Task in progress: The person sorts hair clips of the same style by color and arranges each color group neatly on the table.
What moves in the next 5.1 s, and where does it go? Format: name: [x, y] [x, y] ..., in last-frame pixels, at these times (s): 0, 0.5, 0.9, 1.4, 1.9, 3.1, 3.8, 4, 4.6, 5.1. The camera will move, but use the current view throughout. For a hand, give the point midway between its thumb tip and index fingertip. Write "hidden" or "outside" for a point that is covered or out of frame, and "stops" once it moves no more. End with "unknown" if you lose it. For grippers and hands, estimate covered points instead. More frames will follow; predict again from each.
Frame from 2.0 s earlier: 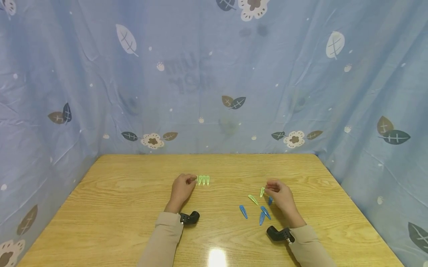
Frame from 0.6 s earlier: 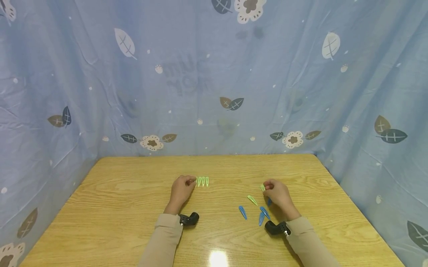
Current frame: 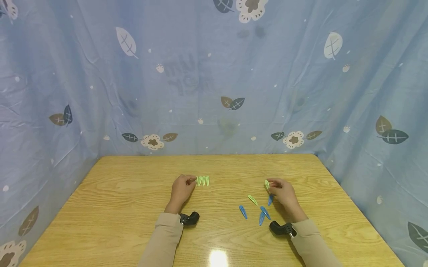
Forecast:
light green snap hair clip: [267, 185] [263, 182] [250, 182] [226, 181] [213, 180] stops
right hand: [270, 186] [265, 182] [252, 182] [228, 181] [215, 180] [214, 179] [230, 180] [238, 183] [252, 193] [253, 197]

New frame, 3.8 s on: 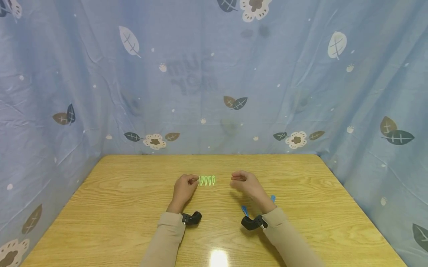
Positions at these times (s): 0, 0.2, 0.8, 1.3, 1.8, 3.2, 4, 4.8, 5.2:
light green snap hair clip: [255, 200] [255, 200] [255, 200] [254, 198] [254, 198] [246, 192] [223, 182] [218, 179] [217, 179]
right hand: [232, 180] [241, 183] [255, 193] [255, 197] [256, 198] [248, 190] [225, 182] [219, 178] [220, 179]

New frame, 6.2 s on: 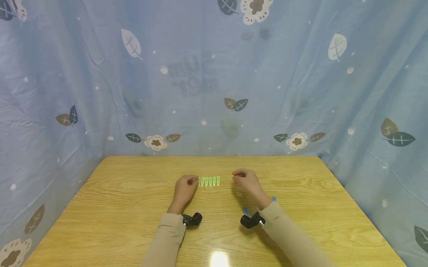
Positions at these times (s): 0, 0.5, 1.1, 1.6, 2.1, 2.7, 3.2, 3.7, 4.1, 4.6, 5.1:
blue snap hair clip: [245, 211] [245, 211] [245, 211] [245, 211] [246, 211] [245, 211] [244, 208] [242, 202] [232, 199] [208, 195] [196, 191]
left hand: [200, 180] [215, 181] [255, 207] [249, 211] [249, 213] [249, 212] [246, 211] [243, 204] [233, 199] [210, 195] [197, 191]
right hand: [234, 176] [260, 184] [281, 200] [281, 202] [277, 201] stops

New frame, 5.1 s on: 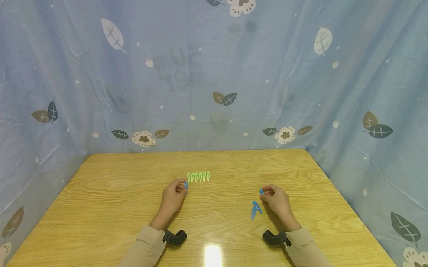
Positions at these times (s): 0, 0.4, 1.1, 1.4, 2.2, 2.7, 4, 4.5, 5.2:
blue snap hair clip: [261, 193] [261, 193] [262, 193] [261, 193] [248, 189] [223, 189] [194, 188] stops
right hand: [264, 194] [264, 194] [264, 194] [264, 194] [250, 189] [224, 189] [195, 188] [196, 188] [202, 187]

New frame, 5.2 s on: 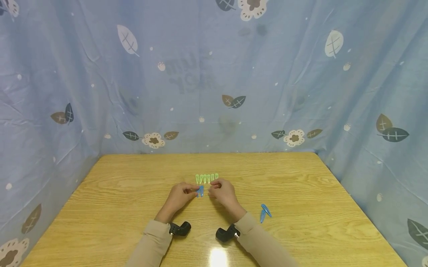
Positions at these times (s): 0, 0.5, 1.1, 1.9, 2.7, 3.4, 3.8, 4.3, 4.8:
blue snap hair clip: [266, 210] [266, 210] [266, 210] [266, 208] [267, 206] [264, 202] [251, 199] [228, 194] [213, 194]
right hand: [211, 188] [235, 187] [260, 194] [266, 205] [269, 205] [266, 201] [252, 199] [229, 194] [215, 193]

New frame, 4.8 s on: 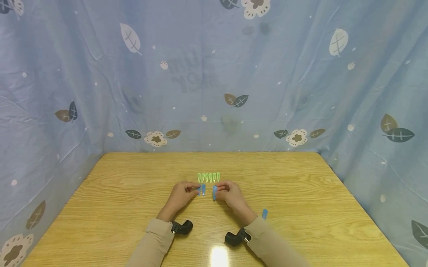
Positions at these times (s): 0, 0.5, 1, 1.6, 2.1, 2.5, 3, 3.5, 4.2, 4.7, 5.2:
right hand: [217, 192] [211, 188] [210, 188] [210, 190] [214, 196] [235, 200] [260, 204] [268, 210] [264, 216] stops

